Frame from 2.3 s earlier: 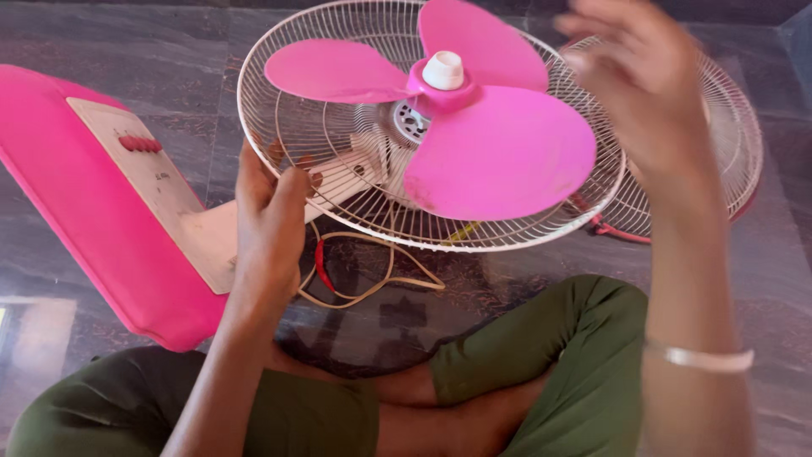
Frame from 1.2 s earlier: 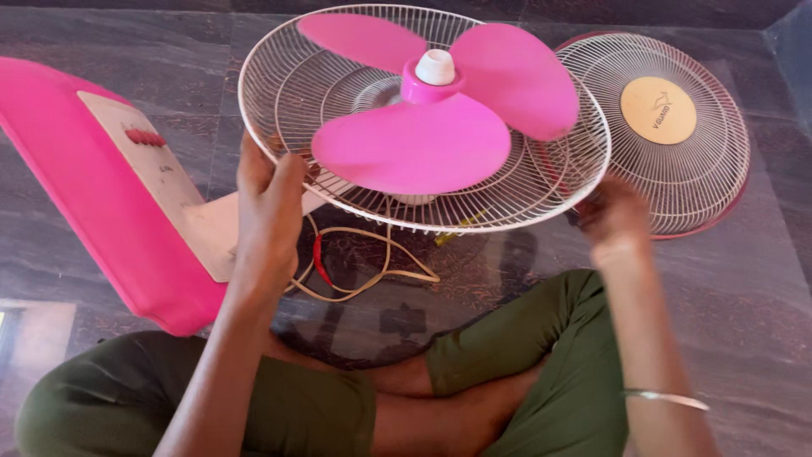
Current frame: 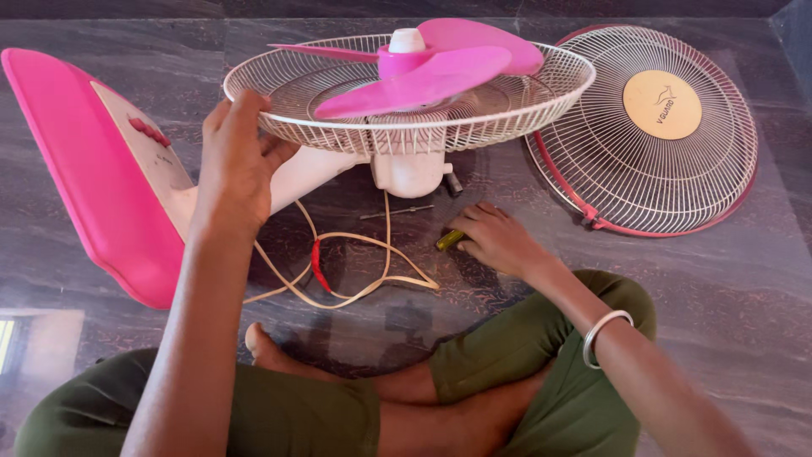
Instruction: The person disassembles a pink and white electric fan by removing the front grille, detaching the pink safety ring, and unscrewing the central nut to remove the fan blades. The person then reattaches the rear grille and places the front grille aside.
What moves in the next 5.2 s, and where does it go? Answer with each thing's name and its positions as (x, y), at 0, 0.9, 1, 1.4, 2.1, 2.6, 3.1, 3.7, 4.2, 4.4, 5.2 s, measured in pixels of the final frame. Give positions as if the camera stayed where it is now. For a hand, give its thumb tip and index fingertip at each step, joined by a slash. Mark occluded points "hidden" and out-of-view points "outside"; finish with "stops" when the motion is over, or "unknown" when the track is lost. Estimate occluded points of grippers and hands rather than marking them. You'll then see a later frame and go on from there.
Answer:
pink and white table fan: (374, 133) (362, 120) (362, 121) (364, 122) (371, 132) (384, 158) (387, 157) (383, 158) (379, 158) (375, 164) (357, 177)
left hand: (257, 99)/(268, 99) (256, 73)/(288, 86) (254, 78)/(284, 91) (250, 77)/(276, 93) (241, 74)/(270, 88) (233, 92)/(258, 102) (269, 117)/(260, 91) (281, 110)/(266, 96) (224, 127)/(235, 111) (211, 115)/(216, 71) (180, 117)/(196, 85)
right hand: (462, 248)/(451, 226) (476, 149)/(479, 131) (472, 153)/(476, 134) (610, 57)/(625, 12) (572, 88)/(567, 92) (567, 174)/(566, 161) (628, 126)/(617, 130) (590, 146)/(570, 149) (572, 182)/(558, 186) (564, 203)/(550, 199) (535, 261)/(527, 251)

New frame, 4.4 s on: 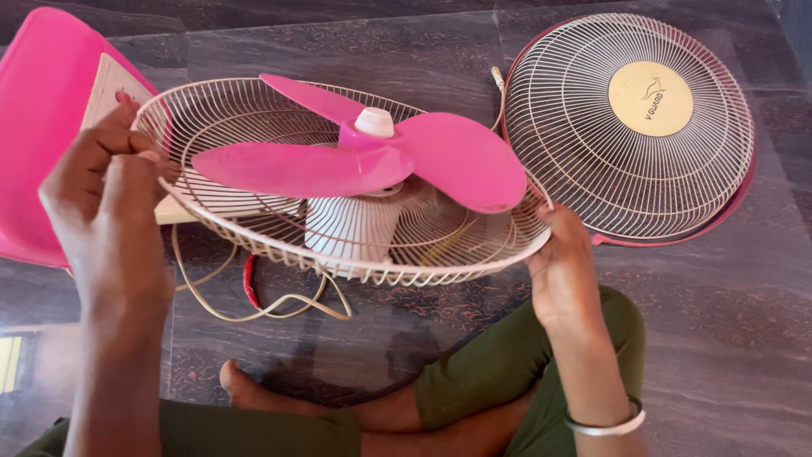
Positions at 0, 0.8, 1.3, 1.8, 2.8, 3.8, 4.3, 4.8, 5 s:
pink and white table fan: (336, 188) (321, 201) (320, 192) (321, 193) (309, 198) (304, 197) (297, 196) (306, 195) (299, 189)
left hand: (134, 156)/(136, 103) (108, 156)/(124, 117) (189, 171)/(136, 109) (170, 185)/(161, 111) (156, 174)/(152, 100) (174, 170)/(123, 126) (156, 163)/(113, 111) (189, 173)/(146, 138) (227, 205)/(147, 162)
right hand: (550, 210)/(535, 205) (520, 277)/(513, 263) (420, 153)/(419, 138) (366, 152)/(379, 146) (415, 239)/(398, 193) (483, 280)/(479, 255) (426, 282)/(411, 269) (387, 286)/(378, 273) (387, 290)/(381, 277)

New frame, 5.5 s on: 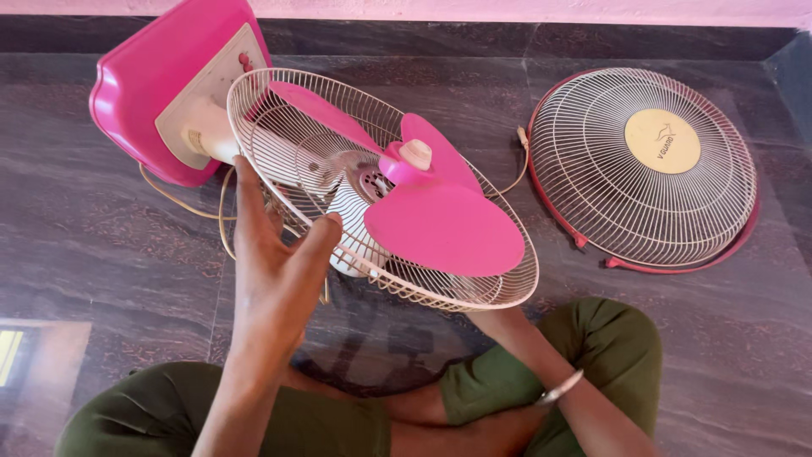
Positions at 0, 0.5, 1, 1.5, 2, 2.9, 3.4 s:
pink and white table fan: (358, 182) (360, 181) (361, 178) (349, 185) (329, 186) (295, 201) (288, 194)
left hand: (329, 219)/(244, 144) (299, 214)/(248, 120) (357, 236)/(244, 185) (339, 255)/(241, 169) (271, 257)/(203, 160) (172, 266)/(134, 169) (314, 312)/(301, 250)
right hand: (456, 288)/(456, 275) (452, 281)/(448, 273) (529, 289)/(517, 275) (502, 233)/(500, 236) (484, 250)/(483, 252) (444, 285)/(447, 290) (450, 265)/(447, 262)

